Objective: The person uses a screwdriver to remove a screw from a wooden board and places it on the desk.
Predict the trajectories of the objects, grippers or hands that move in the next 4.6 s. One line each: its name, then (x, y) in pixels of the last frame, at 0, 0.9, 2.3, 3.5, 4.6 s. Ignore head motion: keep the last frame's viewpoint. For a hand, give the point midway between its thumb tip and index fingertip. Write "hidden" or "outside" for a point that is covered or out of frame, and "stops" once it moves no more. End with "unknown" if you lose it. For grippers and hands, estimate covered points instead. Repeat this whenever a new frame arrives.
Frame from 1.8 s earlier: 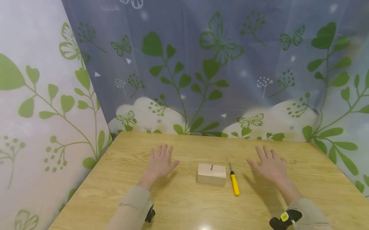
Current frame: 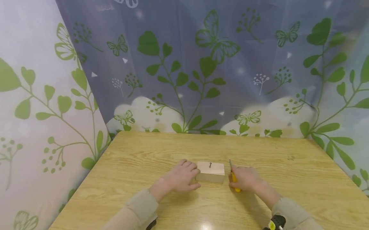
yellow-handled screwdriver: (234, 177) (232, 169) (234, 155) (219, 150) (215, 149)
right hand: (229, 174) (233, 167) (231, 146) (217, 138) (215, 138)

